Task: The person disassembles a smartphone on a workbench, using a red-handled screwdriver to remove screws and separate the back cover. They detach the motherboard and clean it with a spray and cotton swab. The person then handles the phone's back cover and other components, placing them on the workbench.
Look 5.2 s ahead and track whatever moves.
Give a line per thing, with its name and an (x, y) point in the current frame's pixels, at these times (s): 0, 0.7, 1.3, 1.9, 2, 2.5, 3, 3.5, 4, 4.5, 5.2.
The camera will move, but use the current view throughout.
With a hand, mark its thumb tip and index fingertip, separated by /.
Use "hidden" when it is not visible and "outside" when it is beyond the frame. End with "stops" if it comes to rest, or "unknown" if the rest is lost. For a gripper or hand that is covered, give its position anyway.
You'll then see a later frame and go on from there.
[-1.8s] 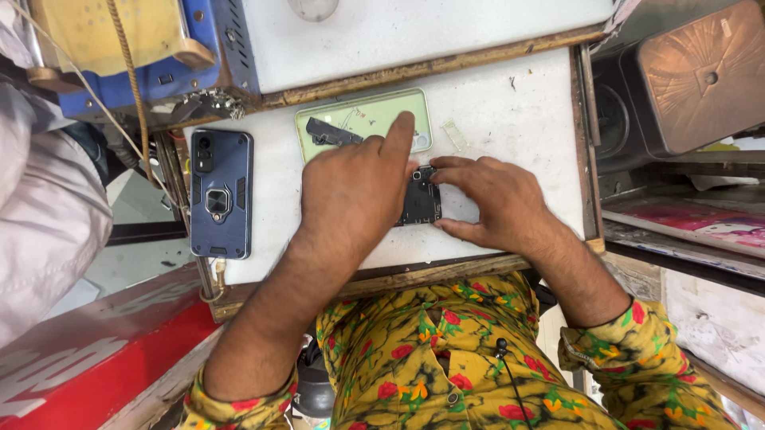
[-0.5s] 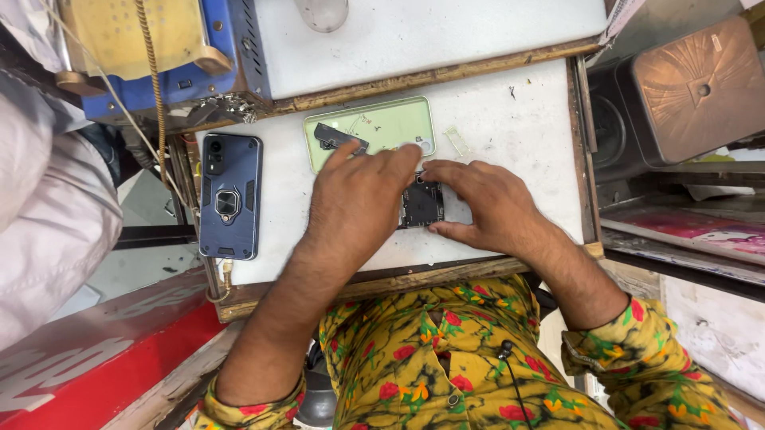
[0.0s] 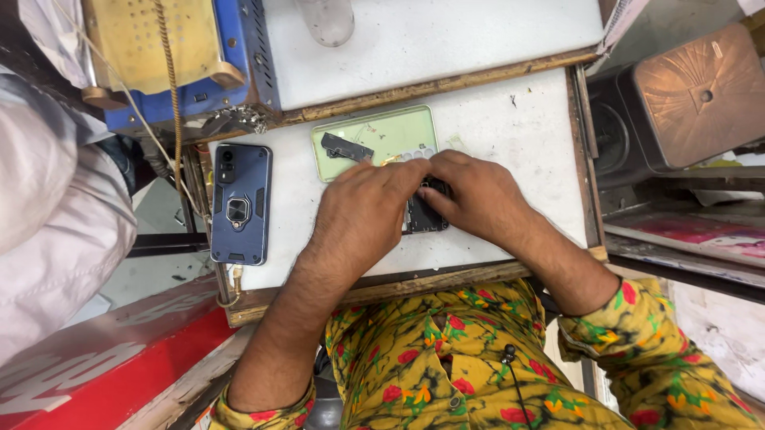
red-handled screwdriver: hidden (357, 192) (362, 198) (422, 181) (424, 179) (429, 178) (436, 177) (455, 178) (445, 179) (437, 178) (451, 174)
left hand: (406, 192)/(420, 162) (363, 184)/(337, 171) (365, 198)/(341, 180) (442, 183)/(418, 150) (443, 180)/(421, 146) (445, 176)/(427, 145) (448, 175)/(439, 146) (454, 184)/(456, 156) (450, 180)/(447, 152) (447, 178)/(439, 151) (451, 180)/(451, 150)
right hand: (425, 195)/(421, 169) (413, 191)/(420, 185) (404, 139)/(406, 132) (469, 184)/(456, 149) (468, 187)/(452, 152) (472, 184)/(456, 149) (472, 184)/(457, 146) (469, 190)/(456, 144) (451, 225)/(450, 146) stops

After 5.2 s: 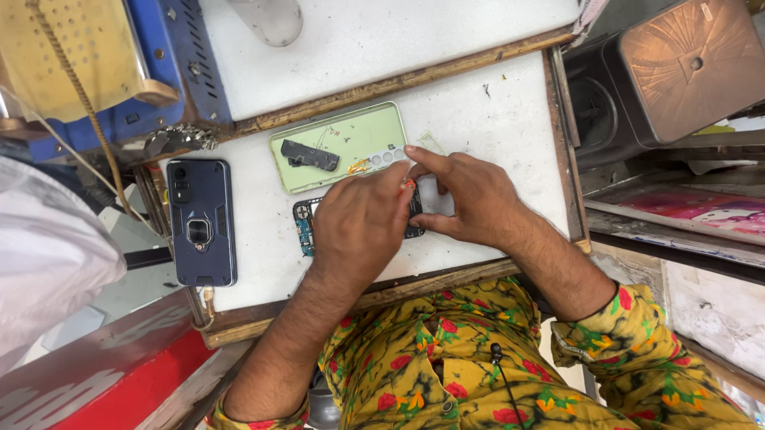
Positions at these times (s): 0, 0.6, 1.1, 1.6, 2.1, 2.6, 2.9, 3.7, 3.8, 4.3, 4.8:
red-handled screwdriver: (406, 183) hidden hidden hidden (423, 171) hidden hidden hidden hidden hidden hidden
left hand: (409, 187)/(401, 159) (421, 186)/(410, 144) (406, 195)/(437, 159) (426, 197)/(436, 172) (431, 188)/(438, 164) (405, 188)/(417, 157) (420, 191)/(433, 164) (420, 183)/(412, 166) (411, 181)/(435, 159) (428, 176)/(418, 150) (432, 178)/(418, 169)
right hand: (415, 225)/(410, 146) (418, 220)/(416, 138) (434, 179)/(448, 107) (425, 233)/(418, 136) (426, 230)/(417, 135) (419, 246)/(414, 155) (420, 241)/(416, 140) (433, 183)/(430, 166) (433, 182)/(433, 166) stops

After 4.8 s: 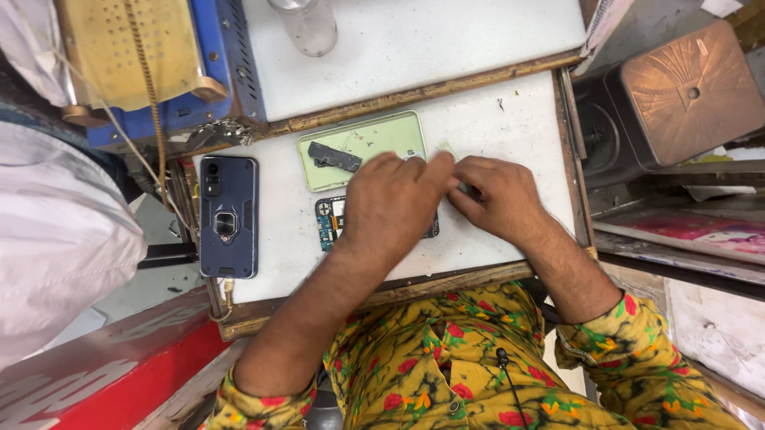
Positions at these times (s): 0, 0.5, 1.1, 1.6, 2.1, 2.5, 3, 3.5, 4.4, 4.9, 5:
red-handled screwdriver: hidden hidden (332, 170) (334, 167) (304, 142) (295, 151) (372, 217) (375, 221) hidden hidden hidden
left hand: (450, 180)/(437, 172) (445, 186)/(438, 150) (346, 171)/(306, 158) (341, 165)/(299, 137) (310, 141)/(310, 128) (303, 150)/(300, 138) (387, 218)/(362, 191) (392, 220)/(367, 199) (390, 236)/(402, 221) (390, 231)/(391, 213) (398, 224)/(390, 211)
right hand: (447, 188)/(450, 177) (451, 188)/(447, 171) (439, 185)/(437, 176) (441, 186)/(438, 177) (442, 186)/(437, 178) (440, 188)/(436, 178) (428, 247)/(407, 189) (426, 245)/(418, 200) stops

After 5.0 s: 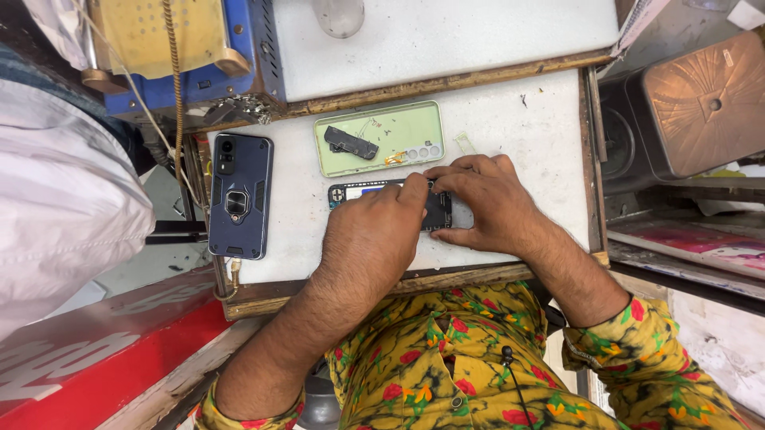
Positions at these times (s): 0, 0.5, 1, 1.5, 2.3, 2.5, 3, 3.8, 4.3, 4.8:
red-handled screwdriver: hidden hidden hidden hidden hidden hidden hidden (316, 242) (326, 257) (415, 229)
left hand: (415, 213)/(409, 200) (413, 224)/(425, 192) (414, 213)/(425, 167) (434, 213)/(414, 196) (411, 224)/(416, 211) (412, 227)/(426, 206) (424, 203)/(403, 196) (327, 248)/(289, 239) (337, 262)/(300, 253) (428, 232)/(401, 214)
right hand: (438, 239)/(433, 186) (438, 238)/(433, 188) (437, 241)/(434, 184) (440, 243)/(432, 186) (443, 239)/(432, 212) (440, 233)/(429, 206) (436, 222)/(429, 202) (446, 203)/(435, 198) (429, 154)/(403, 141) (452, 239)/(457, 166)

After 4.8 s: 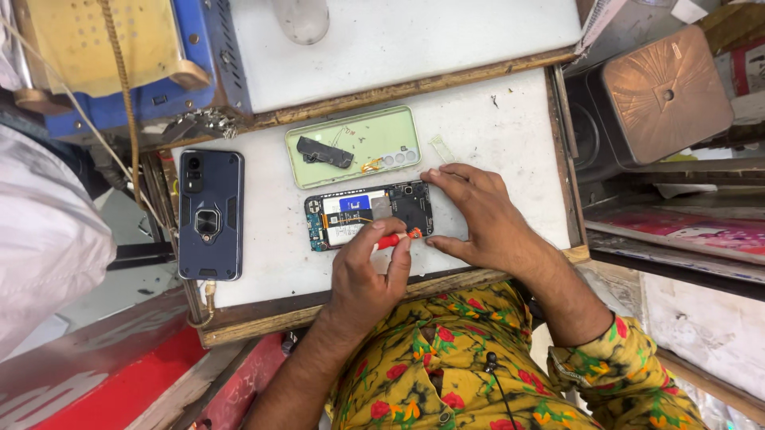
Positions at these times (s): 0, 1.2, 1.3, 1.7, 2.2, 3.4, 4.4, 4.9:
red-handled screwdriver: (393, 239) (422, 235) (422, 235) (435, 236) (451, 236) (427, 234) (412, 223) (392, 216)
left hand: (407, 240)/(378, 226) (430, 238)/(419, 222) (431, 238)/(419, 221) (444, 247)/(458, 226) (447, 253)/(478, 234) (429, 240)/(428, 217) (420, 230)/(410, 202) (394, 225)/(373, 197)
right hand: (432, 245)/(431, 172) (434, 239)/(429, 176) (434, 240)/(428, 176) (442, 236)/(421, 183) (437, 232)/(426, 175) (437, 243)/(434, 225) (455, 225)/(431, 211) (443, 231)/(444, 213)

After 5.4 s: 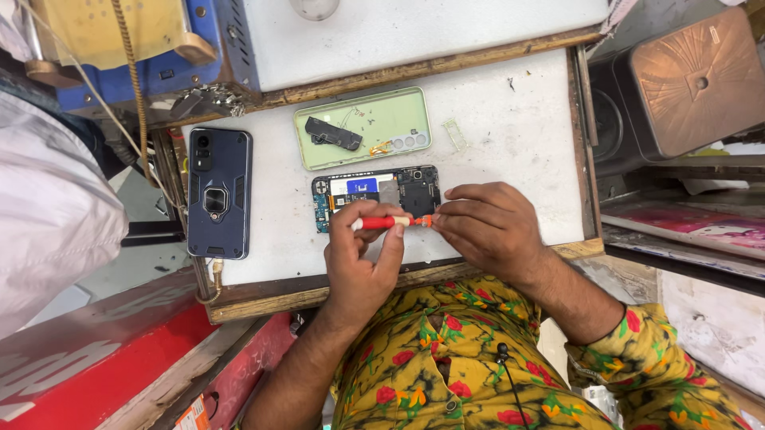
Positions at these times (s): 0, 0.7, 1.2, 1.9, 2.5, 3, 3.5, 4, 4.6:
red-handled screwdriver: (393, 221) (340, 233) (333, 237) (358, 239) (375, 237) (357, 241) (361, 231) (421, 216) (426, 214)
left hand: (398, 227)/(373, 201) (346, 240)/(309, 220) (338, 244)/(300, 220) (366, 247)/(331, 231) (377, 243)/(356, 237) (364, 249)/(329, 231) (371, 236)/(333, 210) (434, 223)/(417, 191) (437, 220)/(424, 194)
right hand: (438, 225)/(439, 218) (399, 145)/(402, 137) (404, 206)/(392, 196) (410, 231)/(414, 222) (441, 216)/(436, 218) (406, 238)/(409, 226) (450, 210)/(441, 170) (441, 226)/(428, 169) (441, 223)/(436, 167)

